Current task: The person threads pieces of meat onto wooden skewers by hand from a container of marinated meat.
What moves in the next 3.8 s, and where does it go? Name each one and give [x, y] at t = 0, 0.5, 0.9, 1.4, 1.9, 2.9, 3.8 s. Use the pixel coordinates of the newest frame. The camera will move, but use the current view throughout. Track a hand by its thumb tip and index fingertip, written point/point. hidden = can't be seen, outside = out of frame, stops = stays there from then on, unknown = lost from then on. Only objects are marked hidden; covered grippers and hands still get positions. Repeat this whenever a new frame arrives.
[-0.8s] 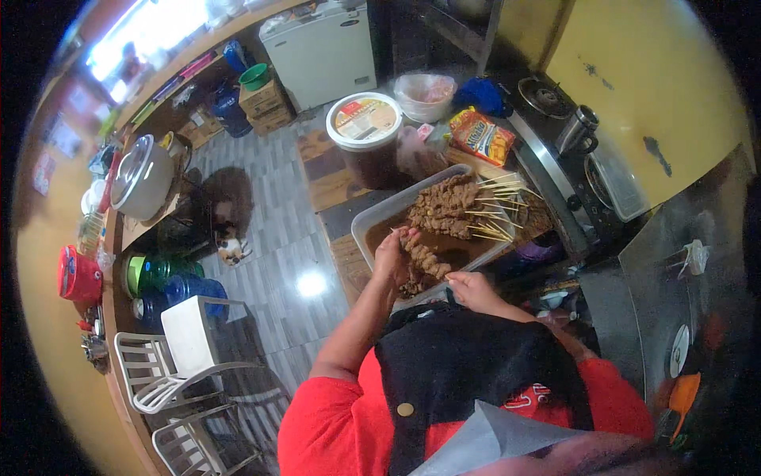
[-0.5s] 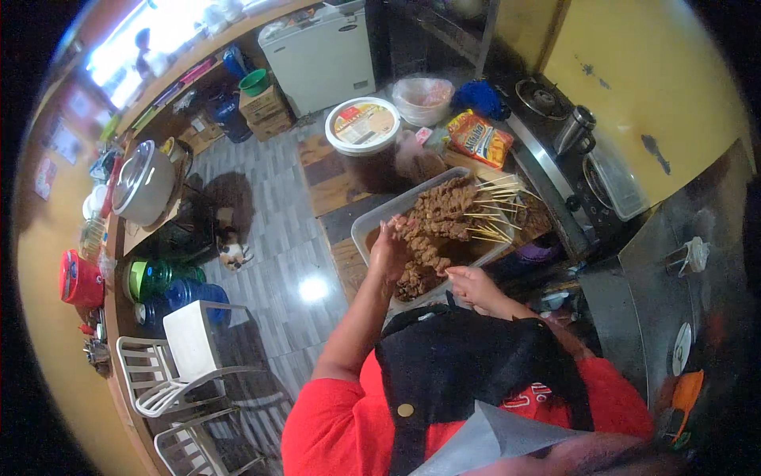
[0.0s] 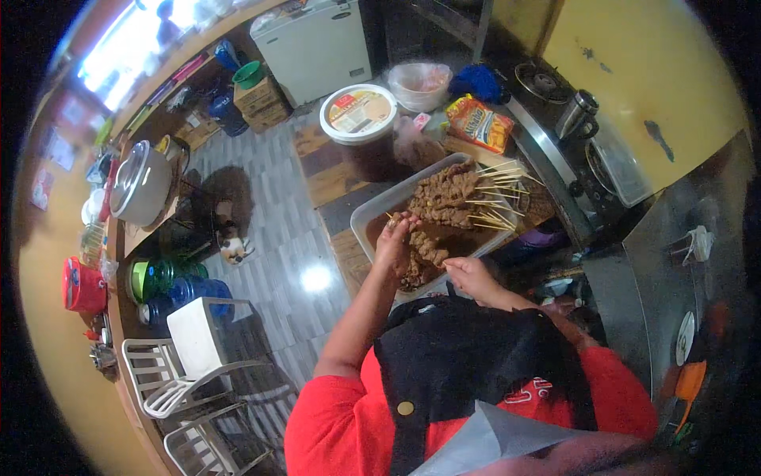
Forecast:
wooden skewer with meat: [426, 248] [427, 248] [448, 232] [466, 233] [455, 243] [463, 246] [471, 249]
left hand: [404, 221]/[406, 215] [410, 224]/[414, 221] [408, 229]/[406, 224] [444, 256]/[444, 254] [411, 230]/[407, 232] [403, 256]/[406, 248] [411, 223]/[416, 224]
right hand: [449, 268]/[442, 264] [451, 268]/[448, 262] [477, 258]/[472, 257] [493, 262]/[486, 258] [482, 268]/[476, 267] [489, 274]/[482, 273] [493, 280]/[486, 277]

